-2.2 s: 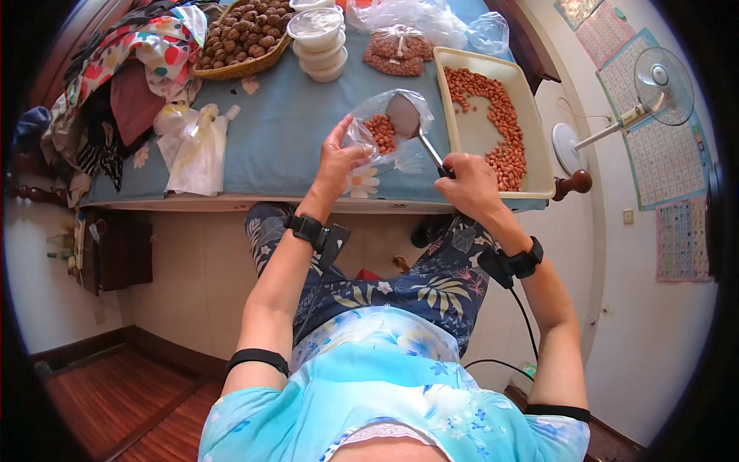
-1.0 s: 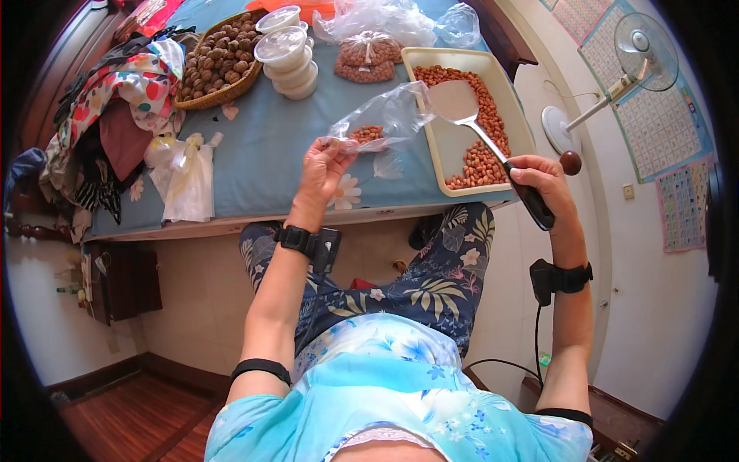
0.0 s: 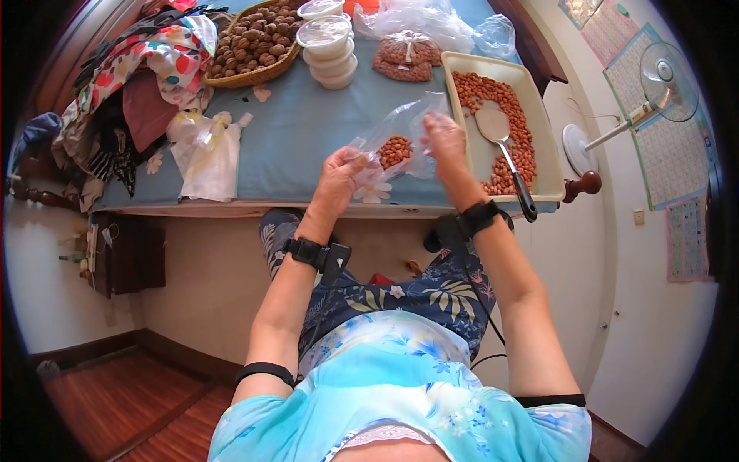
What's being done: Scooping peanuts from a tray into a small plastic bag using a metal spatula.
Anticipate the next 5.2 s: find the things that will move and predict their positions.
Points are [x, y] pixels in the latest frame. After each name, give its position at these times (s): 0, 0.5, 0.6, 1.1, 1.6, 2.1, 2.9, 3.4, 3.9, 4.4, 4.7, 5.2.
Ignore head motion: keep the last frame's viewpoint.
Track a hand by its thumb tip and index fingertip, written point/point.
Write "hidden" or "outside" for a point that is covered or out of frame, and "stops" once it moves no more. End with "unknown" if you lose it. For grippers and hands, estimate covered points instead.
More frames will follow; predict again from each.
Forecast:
metal spatula with black handle: [507, 156] [507, 156] [507, 156] [507, 156] [507, 156] [508, 158] [517, 185] [485, 121] [491, 132] [512, 153] [493, 163] [432, 166]
small clear plastic bag of peanuts: [398, 141] [381, 161] [379, 160] [381, 168] [405, 136] [396, 132] [395, 133] [392, 135] [393, 136] [394, 134] stops
left hand: [365, 155]/[367, 157] [330, 138]/[328, 148] [328, 143]/[326, 146] [352, 153]/[353, 166] [378, 116]/[391, 122] [341, 144]/[348, 150] [368, 145]/[366, 152] [360, 144]/[362, 154] [361, 144]/[365, 154] stops
right hand: [422, 119]/[424, 119] [433, 150]/[418, 141] [435, 145]/[421, 136] [423, 133]/[429, 143] [431, 130]/[436, 112] [511, 180]/[516, 174] [532, 197]/[531, 205] [486, 127]/[488, 136] [493, 143]/[495, 152] [524, 175]/[521, 178] [521, 189]/[511, 185] [445, 192]/[451, 188]

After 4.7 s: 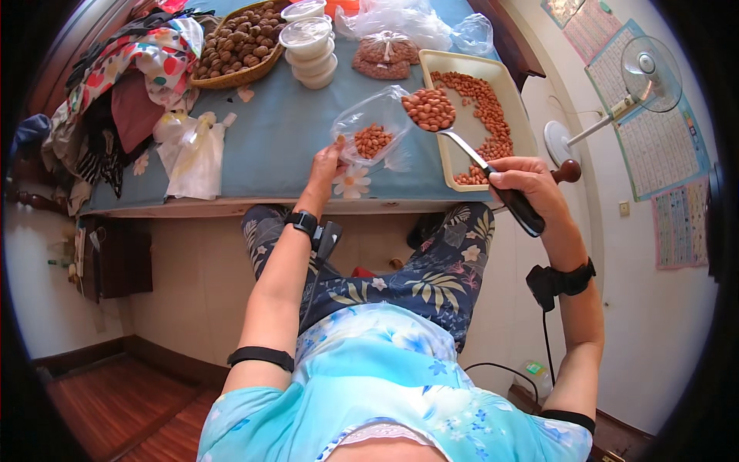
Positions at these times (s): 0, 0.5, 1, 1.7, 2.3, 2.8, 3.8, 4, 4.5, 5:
metal spatula with black handle: [465, 149] [408, 157] [433, 164] [514, 162] [497, 124] [501, 144] [412, 161] [408, 153] [432, 176] [458, 174]
left hand: [342, 138]/[348, 148] [345, 142]/[348, 149] [342, 152]/[344, 152] [339, 156]/[339, 158] [336, 159]/[338, 157] [339, 156]/[340, 156] [344, 151]/[346, 151] [344, 151]/[345, 152] [343, 151]/[342, 153] [349, 127]/[348, 122]
right hand: [495, 173]/[485, 171] [421, 182]/[428, 179] [466, 193]/[458, 190] [521, 168]/[524, 179] [498, 132]/[499, 140] [503, 160]/[504, 166] [429, 180]/[429, 183] [425, 179]/[430, 174] [463, 202]/[457, 198] [492, 206]/[484, 197]

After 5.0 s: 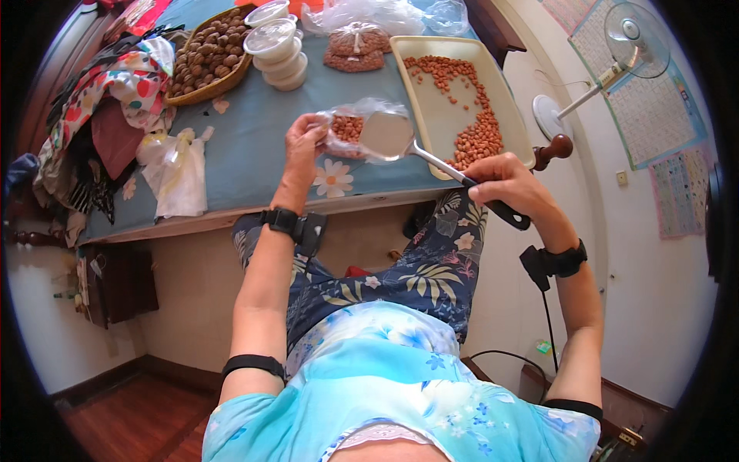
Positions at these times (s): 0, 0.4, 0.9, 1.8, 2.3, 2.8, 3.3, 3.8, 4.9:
metal spatula with black handle: [436, 163] [530, 103] [519, 105] [483, 119] [524, 134] [494, 150] [487, 152] [457, 124] [463, 129]
left hand: [322, 127]/[320, 122] [317, 153]/[317, 151] stops
right hand: [477, 192]/[468, 183] [566, 135]/[563, 132] [539, 109]/[539, 107] [514, 135]/[513, 136] [554, 122]/[550, 122] [529, 152]/[524, 154] [515, 165]/[510, 165] [471, 133]/[471, 140] [473, 148]/[471, 148]

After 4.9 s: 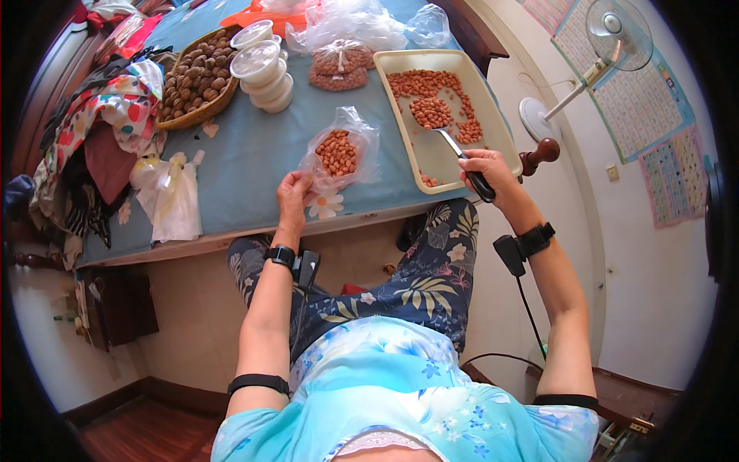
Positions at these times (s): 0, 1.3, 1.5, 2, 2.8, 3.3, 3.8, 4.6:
metal spatula with black handle: [450, 142] [383, 158] [382, 154] [484, 164] [466, 149] [440, 106] [445, 114] [470, 146]
right hand: [461, 161]/[459, 161] [408, 194]/[408, 177] [413, 192]/[407, 172] [507, 180]/[499, 178] [481, 158]/[483, 168] [447, 115]/[451, 122] [450, 126]/[449, 130] [493, 176]/[486, 173]

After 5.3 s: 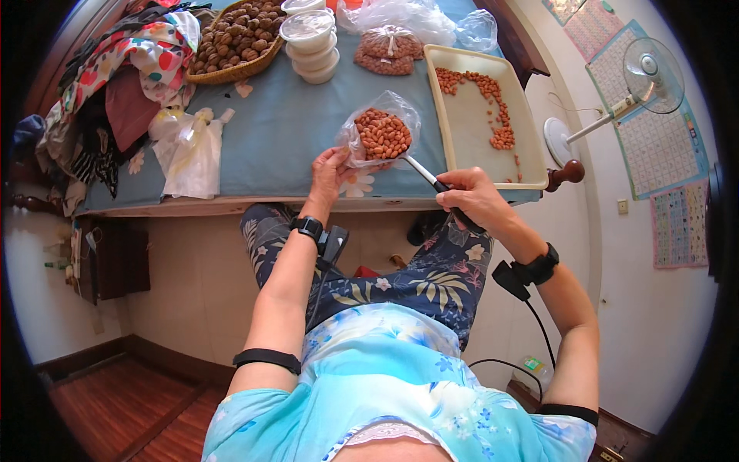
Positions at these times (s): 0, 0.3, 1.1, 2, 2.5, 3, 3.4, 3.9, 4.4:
metal spatula with black handle: [420, 170] [421, 157] [529, 160] [506, 167] [502, 144] [517, 149] [540, 183] [503, 137] [502, 138]
right hand: [442, 197]/[436, 194] [443, 189]/[442, 178] [564, 177]/[552, 165] [543, 180]/[529, 176] [531, 157]/[521, 156] [545, 156]/[534, 156] [567, 190]/[556, 189] [513, 158]/[511, 161] [513, 162]/[514, 170]

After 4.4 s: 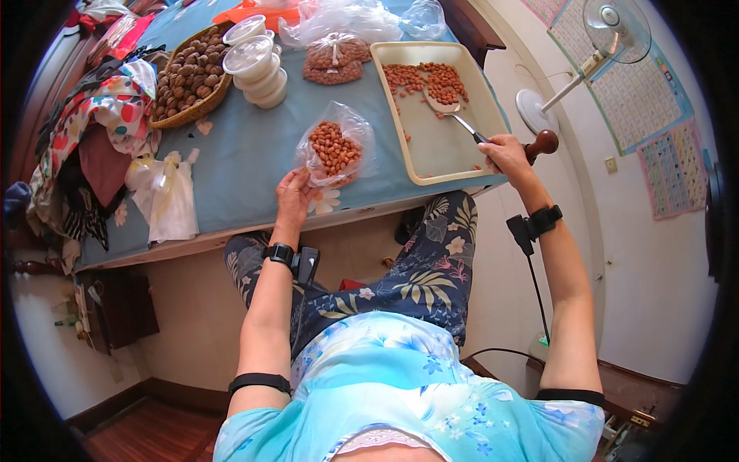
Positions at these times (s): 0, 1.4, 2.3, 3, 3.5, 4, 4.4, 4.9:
metal spatula with black handle: [464, 124] [469, 140] [421, 136] [472, 130] [459, 134] stops
small clear plastic bag of peanuts: [335, 144] [336, 145] [336, 145] [339, 144] [336, 145] [332, 146] [302, 145] [290, 180]
left hand: [304, 170]/[307, 169] [303, 169]/[306, 168] [306, 169]/[308, 166] [306, 168]/[309, 167] [306, 170]/[309, 168] [297, 161]/[299, 165] [252, 119]/[257, 126] [269, 138]/[266, 141]
right hand: [480, 145]/[483, 153] [495, 162]/[491, 164] [482, 166]/[474, 161] [502, 155]/[500, 153] [468, 150]/[480, 143] [366, 132]/[367, 126] [346, 91]/[341, 95] [272, 156]/[272, 149]

